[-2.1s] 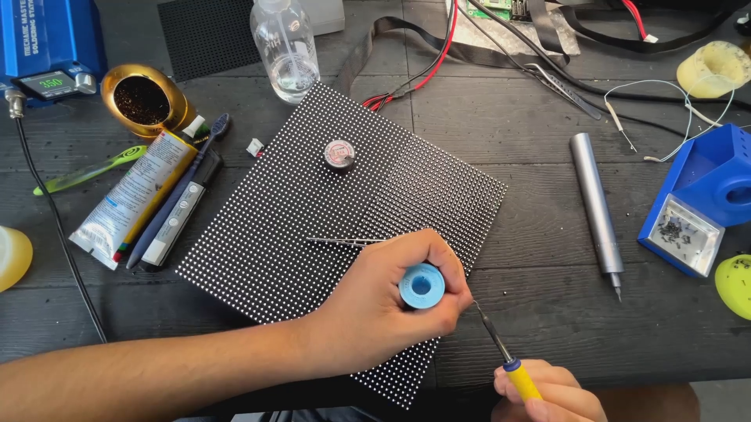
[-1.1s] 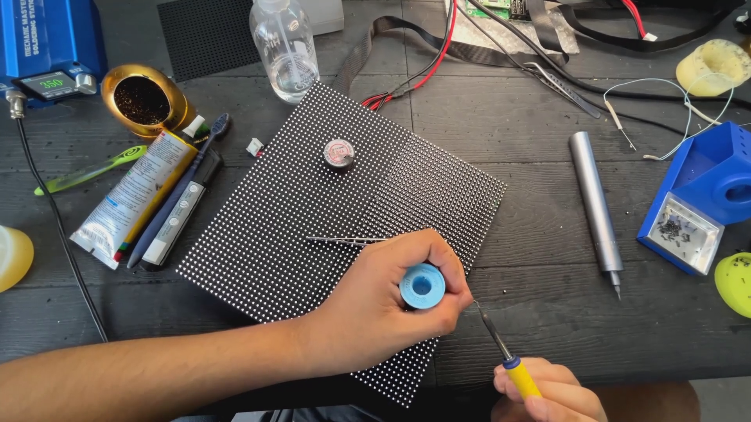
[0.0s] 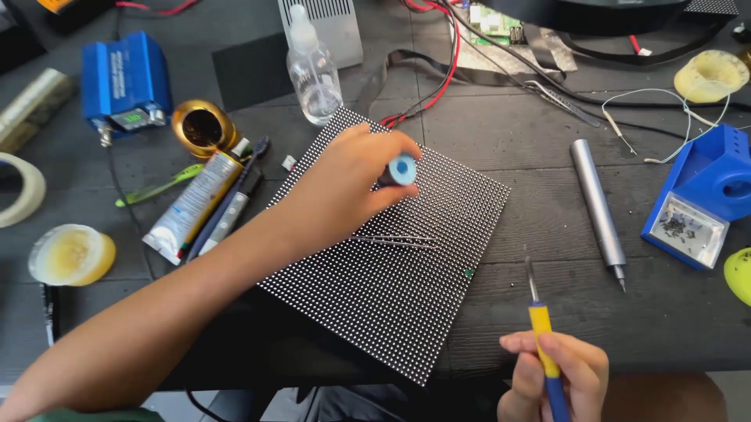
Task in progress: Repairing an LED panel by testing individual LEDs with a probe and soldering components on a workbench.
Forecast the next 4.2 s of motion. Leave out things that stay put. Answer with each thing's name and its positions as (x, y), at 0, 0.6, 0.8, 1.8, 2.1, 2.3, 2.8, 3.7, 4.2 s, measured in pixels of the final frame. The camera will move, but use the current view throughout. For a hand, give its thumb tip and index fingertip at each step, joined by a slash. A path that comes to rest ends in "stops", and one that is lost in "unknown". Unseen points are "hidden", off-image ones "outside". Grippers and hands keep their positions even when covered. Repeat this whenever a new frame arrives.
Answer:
blue solder wire spool: (400, 170) (407, 187) stops
yellow and blue soldering iron: (543, 338) (567, 358) (557, 360) (496, 352) (490, 368) (493, 363) (501, 340) (500, 330) (500, 336)
metal tweezers: (391, 241) (391, 241) (391, 240) (427, 246) (436, 262) (433, 266) (436, 276) (437, 281) (439, 281)
left hand: (420, 198)/(415, 166) (404, 248)/(396, 219) (381, 253)/(371, 244) (463, 214)/(464, 201) (475, 239)/(486, 217) (476, 244)/(485, 226) (476, 251)/(488, 230) (478, 249)/(490, 234) (481, 247)/(491, 236)
right hand: (536, 360)/(547, 340) (571, 393)/(549, 364) (577, 420)/(544, 377) (479, 386)/(479, 361) (478, 402)/(476, 368) (476, 385)/(465, 366) (499, 364)/(476, 355) (498, 353)/(476, 346) (499, 360)/(478, 352)

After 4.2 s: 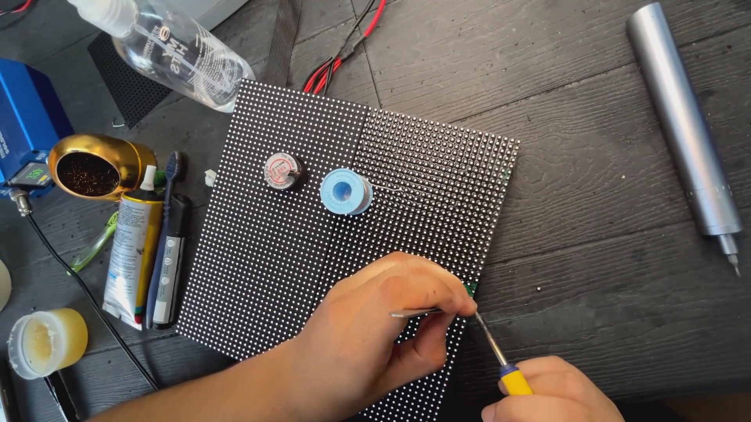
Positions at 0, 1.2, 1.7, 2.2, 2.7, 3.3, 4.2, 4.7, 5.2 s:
yellow and blue soldering iron: (516, 386) (518, 388) (516, 387) (514, 387) (512, 385) (513, 384) outside outside outside
metal tweezers: (425, 311) (426, 313) (425, 313) (426, 315) (425, 316) (429, 317) (384, 345) outside hidden
left hand: (448, 312)/(454, 309) (446, 312)/(457, 308) (448, 314)/(456, 310) (450, 315)/(456, 313) (450, 320)/(462, 314) (451, 323)/(460, 320) (426, 387)/(436, 361) outside unknown
right hand: outside/(487, 411) outside/(485, 410) outside/(480, 409) outside/(482, 411) outside/(502, 421) outside/(490, 420) outside outside outside

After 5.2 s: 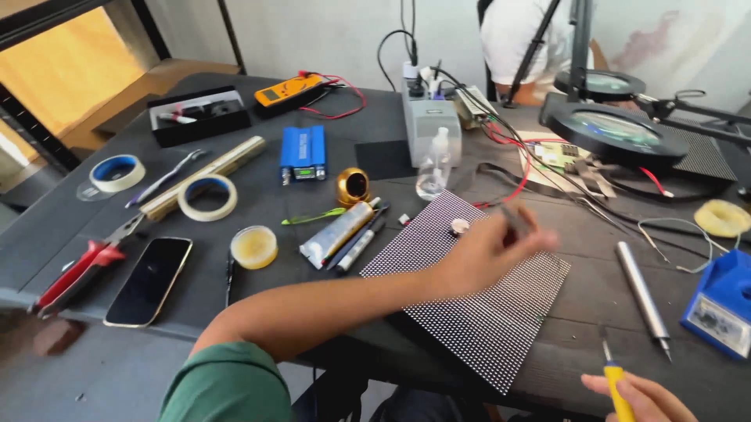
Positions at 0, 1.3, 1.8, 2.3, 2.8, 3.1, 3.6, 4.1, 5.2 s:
yellow and blue soldering iron: (620, 394) (342, 184) (344, 184) (390, 200) (636, 341) (644, 336) (666, 311) (686, 307) (714, 318)
metal tweezers: (516, 225) (366, 138) (375, 136) (371, 139) (449, 205) (527, 272) (524, 271) (529, 278) (530, 280)
left hand: (553, 242)/(538, 242) (373, 150)/(375, 155) (384, 148)/(387, 153) (383, 138)/(386, 152) (458, 119)/(465, 120) (571, 276)/(560, 284) (554, 280)/(554, 284) (556, 290)/(557, 290) (559, 292)/(556, 292)
right hand: (622, 390)/(602, 389) (342, 175)/(342, 185) (343, 178)/(347, 188) (386, 205)/(381, 196) (624, 350)/(638, 338) (629, 342)/(647, 331) (648, 323)/(674, 305) (682, 332)/(700, 304) (722, 344)/(715, 307)

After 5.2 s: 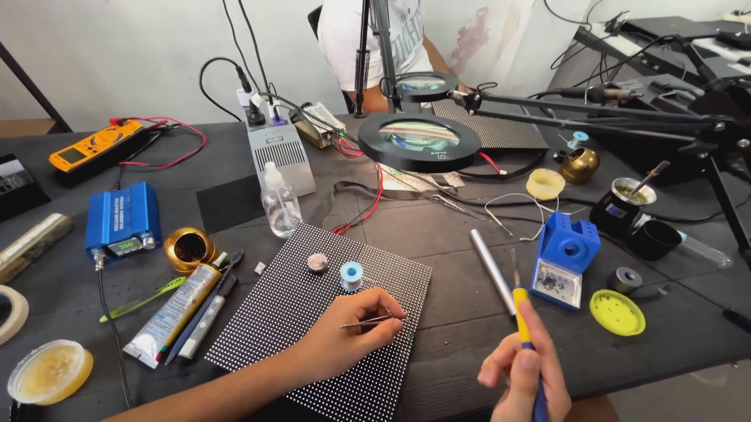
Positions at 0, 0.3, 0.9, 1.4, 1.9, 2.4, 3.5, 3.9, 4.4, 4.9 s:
yellow and blue soldering iron: (524, 319) (540, 351) (615, 374) (579, 336) (521, 352) (492, 369) (494, 399) (490, 394) (500, 370) (483, 351)
metal tweezers: (372, 320) (371, 322) (375, 324) (374, 322) (373, 322) (374, 326) (375, 311) (373, 306) (374, 307) (379, 299)
left hand: (401, 325)/(399, 325) (402, 328)/(400, 327) (405, 329)/(403, 329) (403, 325)/(401, 325) (403, 328)/(403, 327) (403, 333)/(408, 326) (395, 321)/(407, 319) (397, 319)/(403, 315) (398, 320)/(401, 323) (396, 310)/(403, 314)
right hand: (530, 350)/(527, 303) (545, 391)/(538, 343) (628, 387)/(557, 363) (589, 388)/(603, 329) (519, 378)/(512, 348) (479, 383)/(493, 361) (487, 419)/(493, 385) (487, 413)/(480, 383) (502, 389)/(485, 369) (519, 394)/(473, 377)

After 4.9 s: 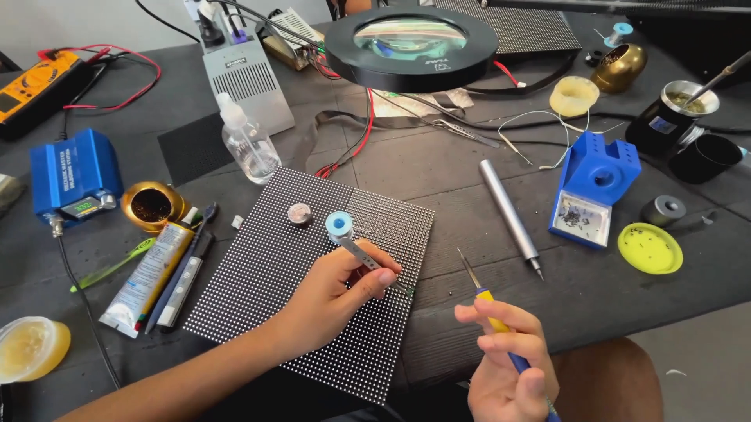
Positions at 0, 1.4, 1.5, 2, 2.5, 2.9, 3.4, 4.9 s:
yellow and blue soldering iron: (495, 316) (470, 328) (473, 323) (448, 347) (450, 356) (462, 407) (462, 380) (462, 408)
metal tweezers: (367, 260) (367, 260) (367, 255) (374, 253) (375, 262) (373, 269) (374, 272) (375, 275)
left hand: (389, 273)/(398, 275) (387, 271)/(395, 273) (386, 266)/(390, 261) (386, 265)/(393, 253) (394, 267)/(390, 261) (395, 272)/(387, 268) stops
right hand: (540, 370)/(483, 346) (497, 378)/(478, 367) (479, 367)/(477, 366) (434, 375)/(438, 380) (440, 386)/(429, 388) outside (462, 412)/(453, 407) outside

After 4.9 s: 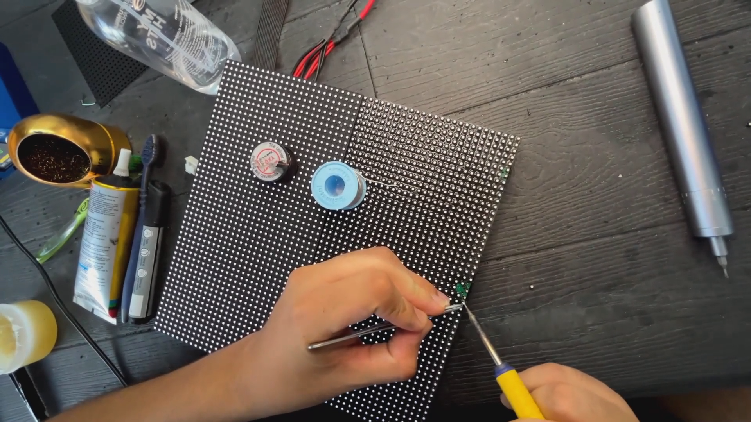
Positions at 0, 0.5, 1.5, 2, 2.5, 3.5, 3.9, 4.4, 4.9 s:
yellow and blue soldering iron: (519, 395) (517, 393) (525, 390) (522, 390) (523, 390) (548, 416) outside (597, 320) outside
metal tweezers: (383, 327) (381, 326) (382, 328) (381, 330) (381, 330) (368, 352) (302, 391) hidden hidden
left hand: (424, 328)/(407, 332) (423, 326)/(406, 330) (425, 325)/(404, 333) (424, 329)/(407, 333) (424, 328)/(407, 332) (413, 355)/(395, 360) (370, 421)/(344, 416) unknown
right hand: outside outside outside outside outside outside outside (612, 316)/(564, 323) outside

